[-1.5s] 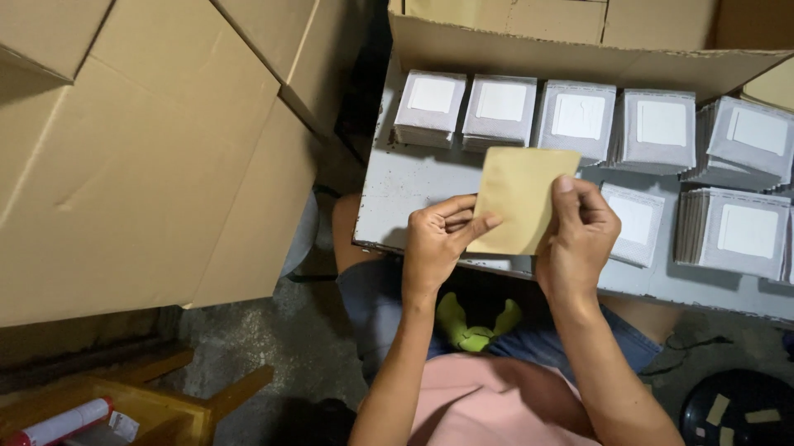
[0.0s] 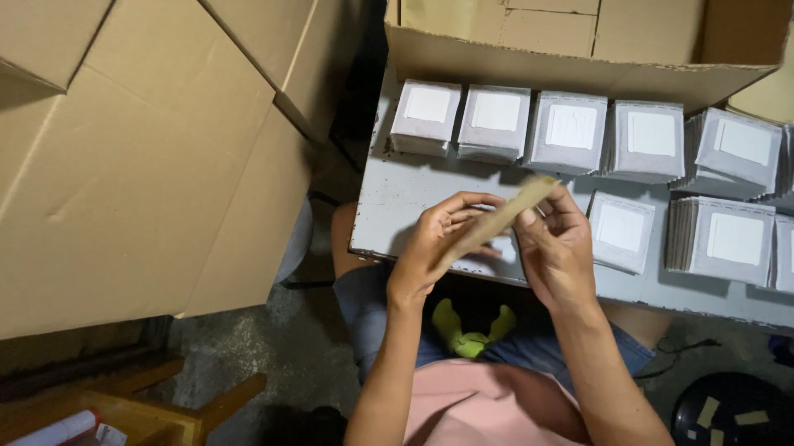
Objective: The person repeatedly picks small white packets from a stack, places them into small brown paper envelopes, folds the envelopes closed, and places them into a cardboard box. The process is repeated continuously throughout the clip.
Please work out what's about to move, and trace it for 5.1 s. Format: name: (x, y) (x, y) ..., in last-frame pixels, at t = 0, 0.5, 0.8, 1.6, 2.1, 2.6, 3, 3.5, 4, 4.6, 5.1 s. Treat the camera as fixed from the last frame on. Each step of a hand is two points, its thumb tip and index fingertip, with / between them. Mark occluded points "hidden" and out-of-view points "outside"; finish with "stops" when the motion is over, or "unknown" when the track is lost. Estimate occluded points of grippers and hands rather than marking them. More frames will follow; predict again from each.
small brown paper envelope: (494, 224) (471, 194) (491, 176) (482, 222) (504, 244) (615, 79) outside outside outside outside outside
small brown paper envelope: (769, 94) (769, 94) (769, 94) (769, 94) (769, 94) (769, 94) (769, 94) (769, 94) (769, 94) (769, 94) (791, 61)
left hand: (489, 222)/(494, 202) (435, 202)/(455, 211) (485, 224)/(464, 179) (474, 216)/(465, 204) (488, 228)/(476, 229) (561, 80)/(557, 46) outside outside outside outside (445, 188)/(446, 171)
right hand: (520, 214)/(529, 187) (499, 214)/(511, 187) (510, 204)/(522, 185) (490, 226)/(500, 214) (514, 222)/(523, 212) (647, 69)/(674, 58) outside outside outside outside outside

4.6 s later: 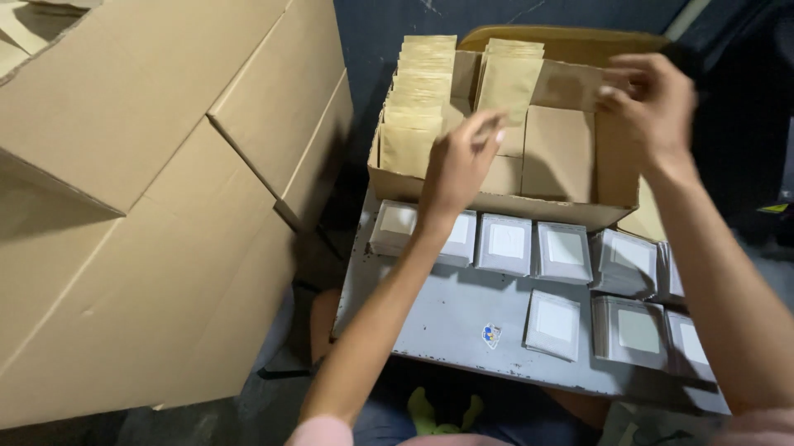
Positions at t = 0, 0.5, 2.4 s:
small brown paper envelope: (645, 213) (655, 201) (684, 231)
left hand: (500, 133)/(505, 113) (410, 294)/(411, 281) (403, 300)/(409, 291)
right hand: (602, 89)/(614, 65) (650, 226)/(651, 211) (755, 263)/(710, 274)

